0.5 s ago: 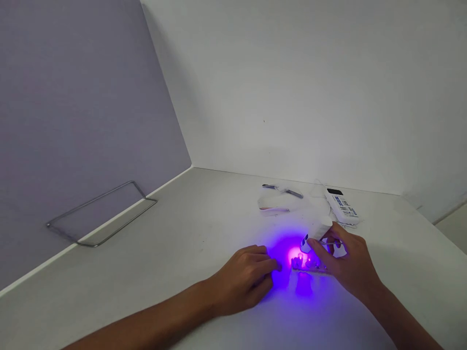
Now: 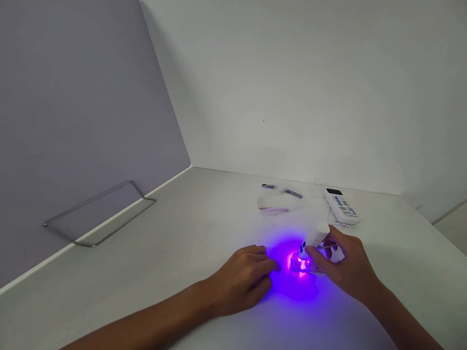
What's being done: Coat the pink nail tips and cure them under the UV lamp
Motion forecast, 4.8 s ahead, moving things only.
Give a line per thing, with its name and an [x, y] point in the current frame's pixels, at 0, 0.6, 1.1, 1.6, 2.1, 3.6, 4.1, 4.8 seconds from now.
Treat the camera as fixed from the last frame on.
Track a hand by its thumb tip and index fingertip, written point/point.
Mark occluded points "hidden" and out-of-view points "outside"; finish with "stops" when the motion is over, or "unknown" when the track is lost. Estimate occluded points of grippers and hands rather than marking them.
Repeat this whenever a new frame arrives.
left hand: [266, 273]/[276, 283] [266, 273]/[276, 282] [271, 270]/[276, 281] [270, 271]/[275, 283] [270, 271]/[276, 282] [269, 272]/[274, 284] [269, 270]/[275, 283] [266, 271]/[284, 265]

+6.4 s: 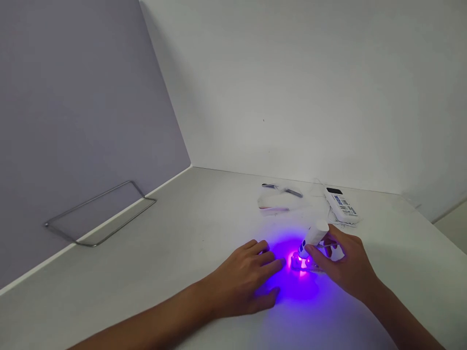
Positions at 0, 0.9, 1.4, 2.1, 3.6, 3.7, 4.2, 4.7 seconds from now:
left hand: [277, 284]/[281, 272] [279, 284]/[274, 280] [279, 282]/[267, 283] [277, 280]/[274, 282] [275, 280]/[261, 286] [275, 280]/[261, 286] [274, 279]/[261, 287] [275, 284]/[267, 285]

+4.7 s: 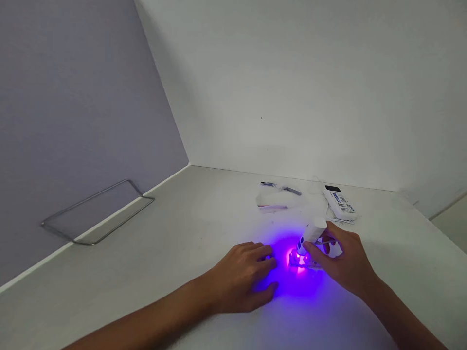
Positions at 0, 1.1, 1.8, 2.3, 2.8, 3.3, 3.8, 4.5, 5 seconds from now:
left hand: [273, 280]/[266, 281] [274, 278]/[270, 273] [268, 279]/[267, 277] [265, 279]/[271, 276] [264, 280]/[271, 276] [266, 277]/[263, 280] [264, 278]/[266, 282] [266, 272]/[270, 275] [267, 274]/[271, 275]

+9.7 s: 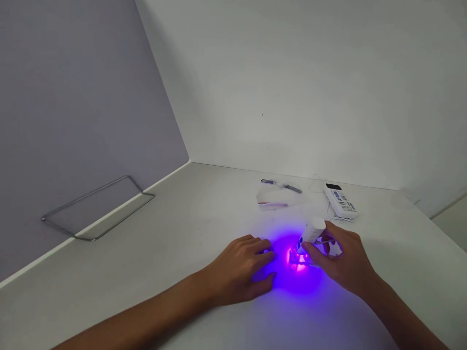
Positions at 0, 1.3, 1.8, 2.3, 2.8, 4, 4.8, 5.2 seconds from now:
left hand: [271, 270]/[268, 270] [268, 271]/[272, 268] [265, 269]/[269, 270] [271, 274]/[261, 278] [273, 271]/[263, 278] [271, 269]/[267, 274] [272, 272]/[273, 269] [271, 269]/[276, 263]

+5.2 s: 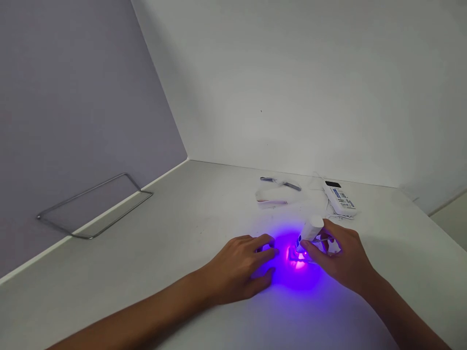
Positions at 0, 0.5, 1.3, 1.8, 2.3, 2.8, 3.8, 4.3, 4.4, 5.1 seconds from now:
left hand: [270, 266]/[275, 260] [271, 266]/[268, 268] [272, 267]/[267, 269] [272, 266]/[271, 267] [272, 266]/[273, 264] [272, 265]/[273, 264] [275, 269]/[269, 270] stops

